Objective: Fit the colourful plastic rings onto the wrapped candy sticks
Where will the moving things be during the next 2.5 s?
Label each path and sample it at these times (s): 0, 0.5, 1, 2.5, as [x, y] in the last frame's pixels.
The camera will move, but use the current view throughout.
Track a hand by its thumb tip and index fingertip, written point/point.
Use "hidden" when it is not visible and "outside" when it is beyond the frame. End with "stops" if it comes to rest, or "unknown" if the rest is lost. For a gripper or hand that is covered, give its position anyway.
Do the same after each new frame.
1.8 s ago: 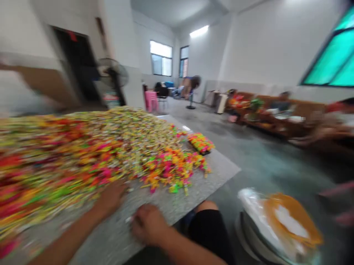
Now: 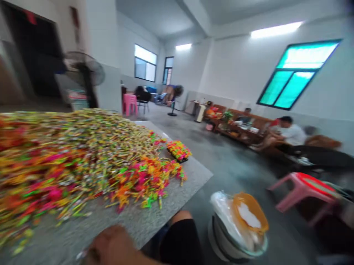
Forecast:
wrapped candy stick: [81, 255] [105, 227] [94, 247] [95, 252]
green plastic ring: hidden [71, 240] [81, 251] [87, 248]
right hand: [86, 263]/[91, 255] [102, 240]/[102, 238] [95, 252]/[96, 246] [99, 247]/[99, 249]

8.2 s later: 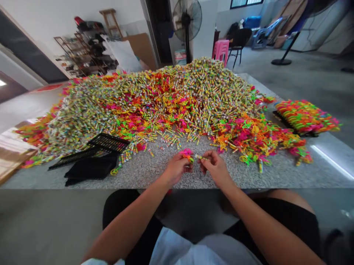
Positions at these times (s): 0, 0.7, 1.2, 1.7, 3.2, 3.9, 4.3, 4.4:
pink and yellow plastic ring: [188, 155] [194, 159] [192, 161] [197, 155] hidden hidden hidden hidden
wrapped candy stick: [199, 157] [200, 161] [196, 165] [202, 158] hidden hidden hidden hidden
green and yellow plastic ring: hidden hidden hidden hidden hidden [179, 151] [184, 154] [185, 155]
left hand: [191, 161]/[191, 155] [195, 161]/[196, 160] [192, 159]/[192, 161] [195, 155]/[197, 158] [185, 134]/[186, 131] [177, 149]/[177, 149] [184, 157]/[182, 152] [185, 157]/[184, 151]
right hand: [202, 158]/[204, 157] [202, 161]/[201, 159] [198, 166]/[194, 160] [203, 160]/[199, 154] [200, 140]/[202, 141] [187, 160]/[186, 158] [190, 162]/[189, 160] [192, 160]/[192, 158]

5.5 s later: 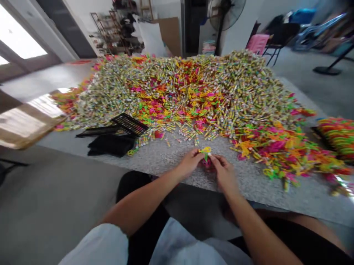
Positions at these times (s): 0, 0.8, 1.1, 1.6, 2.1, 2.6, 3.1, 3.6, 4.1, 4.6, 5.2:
green and yellow plastic ring: [205, 152] [203, 154] [204, 152] [205, 152] [257, 131] hidden hidden hidden hidden hidden hidden
pink plastic ring: hidden hidden hidden hidden hidden hidden [197, 125] [195, 127] [212, 154] [210, 155] [208, 156]
wrapped candy stick: hidden hidden hidden hidden hidden hidden [207, 147] [222, 158] [220, 156] [217, 157] [215, 158]
left hand: [203, 154]/[201, 156] [203, 155]/[200, 158] [205, 152]/[203, 155] [207, 155]/[205, 159] [197, 139]/[197, 139] [193, 124]/[192, 125] [197, 128]/[195, 123] [192, 126]/[193, 128] [211, 153]/[210, 153] [210, 153]/[208, 155] [210, 154]/[206, 157]
right hand: [209, 156]/[207, 155] [207, 159]/[205, 160] [208, 157]/[206, 158] [210, 156]/[207, 155] [256, 139]/[253, 136] [211, 138]/[208, 133] [209, 148]/[210, 146] [220, 158]/[221, 158] [222, 157]/[221, 156] [220, 158]/[220, 156] [216, 161]/[213, 156]

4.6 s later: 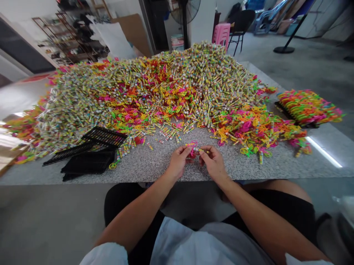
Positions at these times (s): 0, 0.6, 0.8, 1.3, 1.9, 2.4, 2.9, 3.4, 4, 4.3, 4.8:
pink plastic ring: [192, 149] [191, 151] [191, 151] [193, 149] [202, 143] hidden hidden hidden hidden hidden hidden
wrapped candy stick: [199, 150] [198, 152] [198, 151] [199, 149] [208, 144] hidden hidden hidden hidden hidden hidden
pink and yellow plastic ring: hidden hidden hidden hidden hidden hidden [168, 130] [183, 146] [186, 149] [178, 150] hidden
wrapped candy stick: hidden hidden hidden hidden hidden hidden hidden [189, 142] [193, 142] [183, 147] [185, 147]
left hand: [192, 147]/[191, 150] [192, 148]/[191, 152] [192, 149]/[190, 153] [194, 149]/[195, 156] [189, 143]/[191, 148] [180, 127]/[180, 123] [174, 130]/[171, 132] [184, 148]/[184, 145] [182, 149]/[181, 140] [177, 155]/[180, 151] [181, 153]/[177, 154]
right hand: [201, 150]/[202, 149] [199, 154]/[196, 149] [198, 156]/[194, 150] [199, 151]/[196, 147] [210, 141]/[207, 136] [197, 133]/[194, 131] [189, 132]/[188, 128] [186, 143]/[188, 142] [194, 144]/[195, 143] [186, 149]/[185, 146] [188, 148]/[188, 146]

